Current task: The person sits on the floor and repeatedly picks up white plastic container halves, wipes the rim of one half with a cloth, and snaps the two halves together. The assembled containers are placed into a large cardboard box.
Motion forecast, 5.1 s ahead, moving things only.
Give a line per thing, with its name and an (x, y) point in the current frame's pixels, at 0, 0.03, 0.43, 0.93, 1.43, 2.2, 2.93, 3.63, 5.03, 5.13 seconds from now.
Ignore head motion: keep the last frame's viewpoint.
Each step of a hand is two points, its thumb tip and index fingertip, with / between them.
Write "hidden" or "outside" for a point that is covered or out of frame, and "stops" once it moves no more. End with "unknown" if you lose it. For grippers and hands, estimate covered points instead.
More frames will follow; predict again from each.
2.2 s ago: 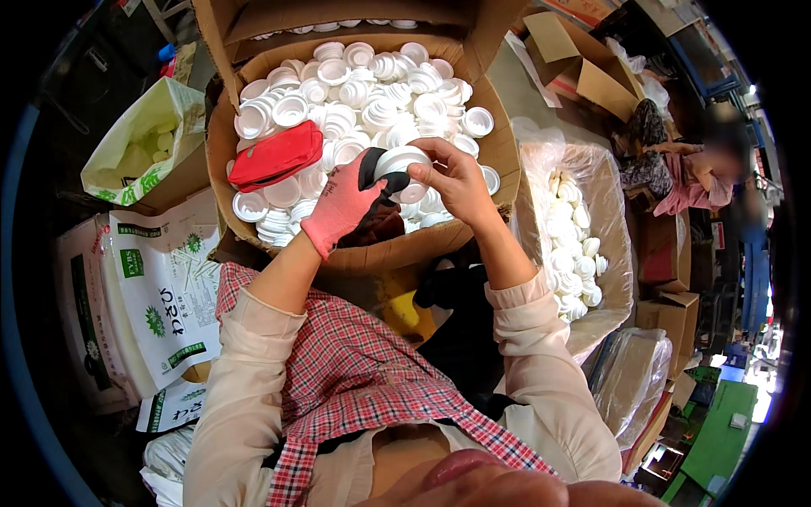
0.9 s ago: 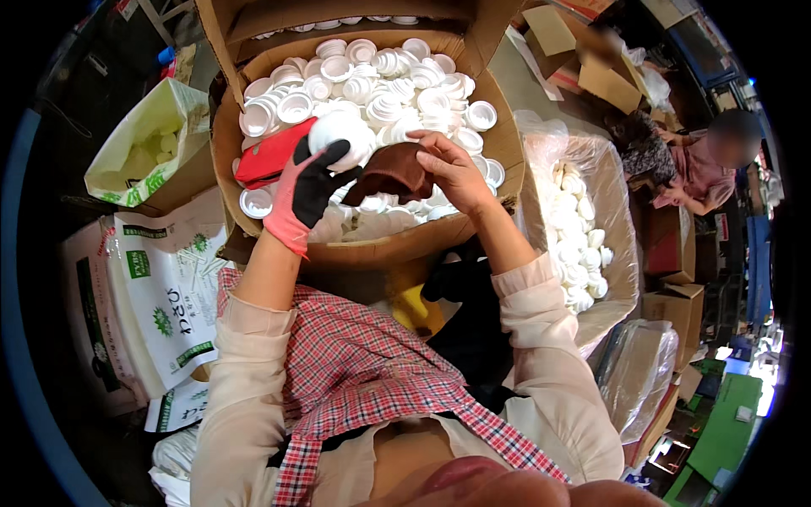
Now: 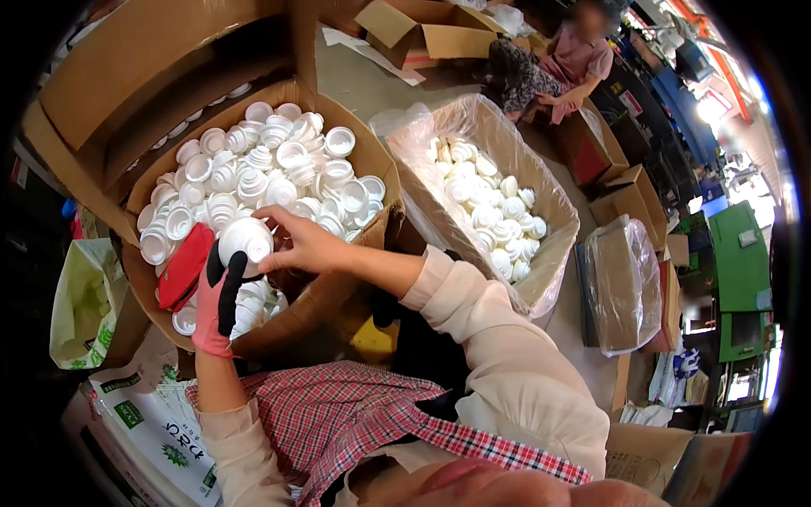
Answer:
assembled white plastic container: (246, 243) (249, 243) (431, 185) (506, 279) hidden hidden hidden hidden hidden hidden
left hand: (241, 260)/(232, 239) (241, 256)/(235, 236) (256, 239)/(264, 222) (254, 255)/(259, 245) (268, 260)/(269, 247) (280, 261)/(284, 266) (295, 244)/(298, 245) (306, 255)/(304, 255) stops
right hand: (265, 279)/(253, 223) (266, 274)/(257, 217) (431, 209)/(442, 177) (513, 288)/(504, 267) (485, 232)/(484, 221) (282, 318)/(277, 315) (292, 304)/(294, 298) stops

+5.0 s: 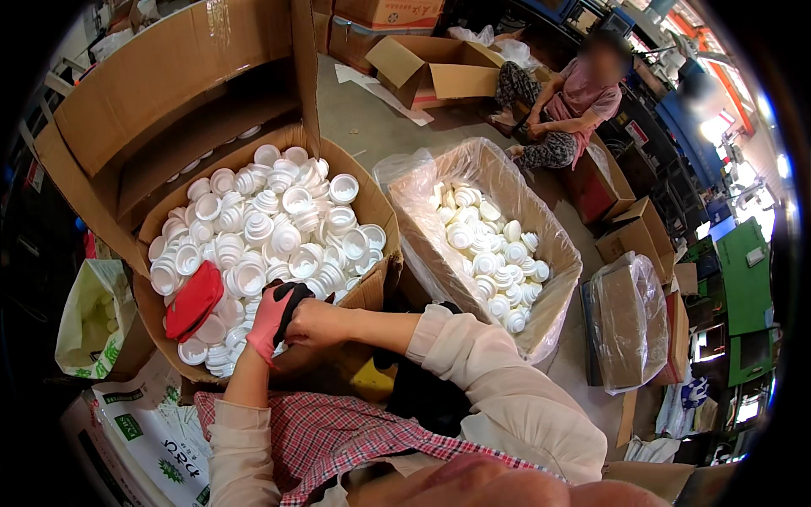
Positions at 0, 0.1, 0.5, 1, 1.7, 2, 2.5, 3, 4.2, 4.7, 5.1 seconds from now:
large printed cardboard box: (184, 108) (184, 108) (184, 108) (184, 108) (184, 108) (184, 108) (184, 108) (183, 87) (218, 111) (212, 66) (188, 64)
left hand: (302, 294)/(307, 297) (304, 295)/(308, 298) (304, 288)/(305, 293) (185, 194)/(174, 180) (197, 125)/(188, 113) (215, 130)/(209, 115) (220, 177)/(212, 160) (182, 145)/(172, 122) (174, 169)/(171, 166) (154, 121)/(152, 122) (134, 93)/(128, 89)
right hand: (294, 346)/(293, 342) (295, 346)/(294, 342) (300, 342)/(297, 339) (307, 368)/(299, 358) (315, 325)/(299, 314) (322, 334)/(299, 317) (303, 203)/(306, 171) (315, 70)/(322, 55) (376, 182)/(380, 174) (374, 140)/(377, 134) (362, 105)/(364, 100)

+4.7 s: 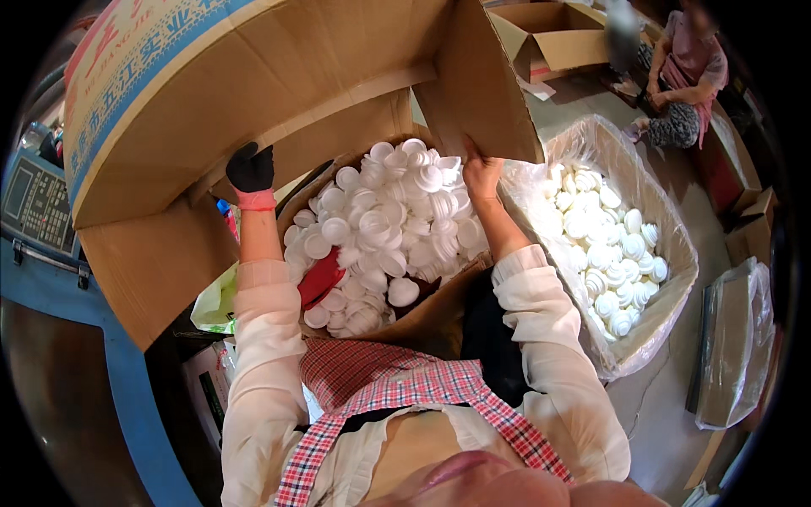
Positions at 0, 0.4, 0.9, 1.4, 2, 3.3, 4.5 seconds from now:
large printed cardboard box: (291, 108) (275, 106) (250, 120) (251, 117) (234, 141) (217, 244) (217, 244)
left hand: (264, 147)/(262, 148) (239, 127)/(232, 125) (203, 131)/(200, 123) (261, 153)/(250, 157) (211, 159)/(206, 149) (255, 308)/(253, 308) (348, 287)/(339, 262)
right hand: (467, 137)/(469, 130) (444, 107)/(445, 102) (391, 2)/outside (353, 75)/(367, 62) (459, 232)/(454, 228) (443, 280)/(438, 276) (405, 273)/(410, 256)

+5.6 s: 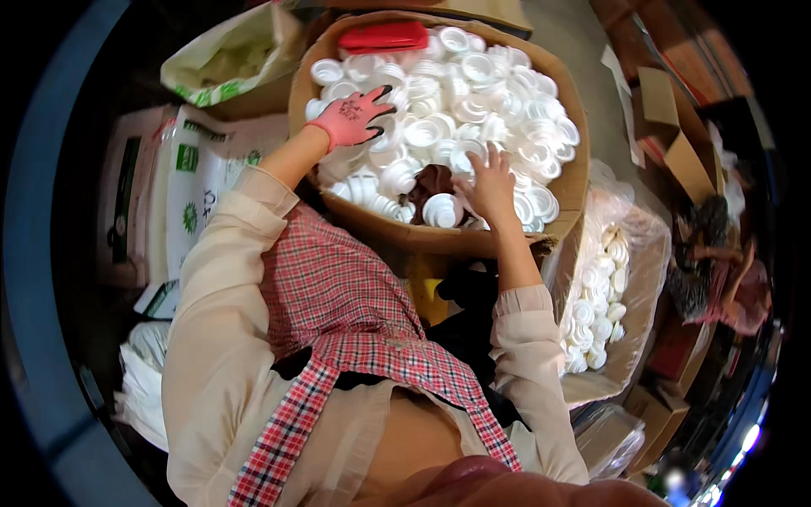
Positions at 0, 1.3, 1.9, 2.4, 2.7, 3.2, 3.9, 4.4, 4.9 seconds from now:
brown cloth: (432, 186) (432, 186) (432, 186) (436, 176) (460, 150) (459, 166) (453, 185) (449, 166) (439, 164)
cream plastic container half: hidden (269, 187) (260, 207) (372, 102) (430, 125) (445, 141) (456, 106) hidden hidden
cream plastic container half: hidden hidden hidden hidden hidden hidden hidden (404, 135) (419, 150)
left hand: (378, 133)/(393, 109) (278, 197)/(268, 177) (274, 208)/(253, 196) (382, 123)/(373, 76) (437, 124)/(445, 107) (460, 139)/(469, 137) (387, 144)/(382, 118) (418, 136)/(428, 114) (434, 151)/(440, 132)
right hand: (457, 181)/(470, 155) (409, 229)/(419, 221) (437, 195)/(437, 183) (444, 171)/(451, 166) (479, 136)/(480, 133) (465, 157)/(469, 147) (461, 166)/(464, 163) (458, 149)/(459, 142) (443, 159)/(449, 145)

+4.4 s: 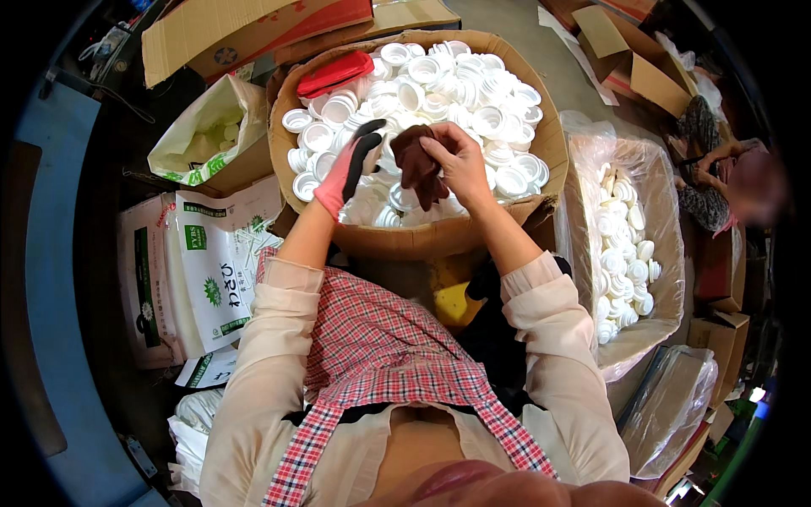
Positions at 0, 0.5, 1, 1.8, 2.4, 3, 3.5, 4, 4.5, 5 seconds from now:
brown cloth: (419, 162) (407, 162) (407, 203) stops
cream plastic container half: (373, 152) (390, 160) (366, 112) (386, 125) (405, 145) (408, 147) (410, 141) (429, 127) (580, 141) (599, 248)
white ridged plastic lid: hidden hidden (498, 123) (455, 126) (429, 143) (423, 144) (423, 143) (440, 131) (587, 148) (600, 249)
left hand: (385, 148)/(387, 126) (403, 155)/(403, 138) (387, 121)/(384, 89) (370, 114)/(406, 93) (414, 140)/(434, 116) (423, 146)/(433, 114) (425, 143)/(434, 118) (410, 146)/(415, 126) (432, 134)/(442, 126) (428, 156)/(432, 150)
right hand: (422, 144)/(421, 138) (411, 158)/(411, 143) (501, 138)/(495, 124) (455, 152)/(469, 102) (442, 175)/(436, 126) (445, 174)/(420, 133) (440, 177)/(423, 122) (431, 152)/(446, 116) (581, 156)/(595, 143) (599, 238)/(613, 249)

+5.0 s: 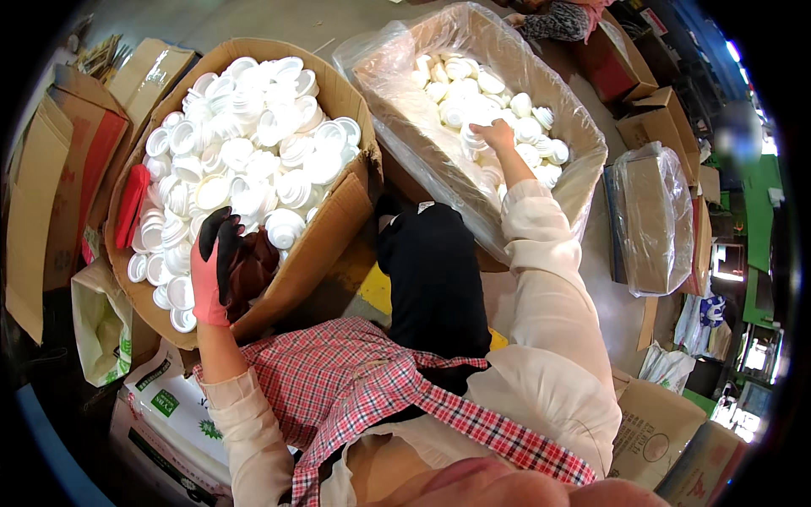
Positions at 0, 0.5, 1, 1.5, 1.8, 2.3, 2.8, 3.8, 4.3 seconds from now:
cream plastic container half: (212, 193) (212, 193) (212, 193) (189, 239) (197, 230) (189, 230) (202, 219) (202, 240) (197, 223)
white ridged plastic lid: hidden hidden hidden (249, 185) (237, 184) (207, 177) (178, 256) stops
left hand: (225, 226)/(230, 212) (250, 250)/(234, 218) (235, 267)/(222, 255) (134, 270)/(153, 226) (140, 253)/(165, 211) (135, 259)/(166, 210) (203, 245)/(169, 221) (187, 276)/(165, 232) (167, 274)/(161, 230)
right hand: (468, 129)/(492, 127) (388, 101)/(391, 85) (242, 198)/(232, 187) (235, 167)/(242, 140) (241, 171)/(252, 160) (230, 170)/(216, 131) (207, 254)/(176, 206) (214, 275)/(162, 263) (183, 239)/(184, 217)

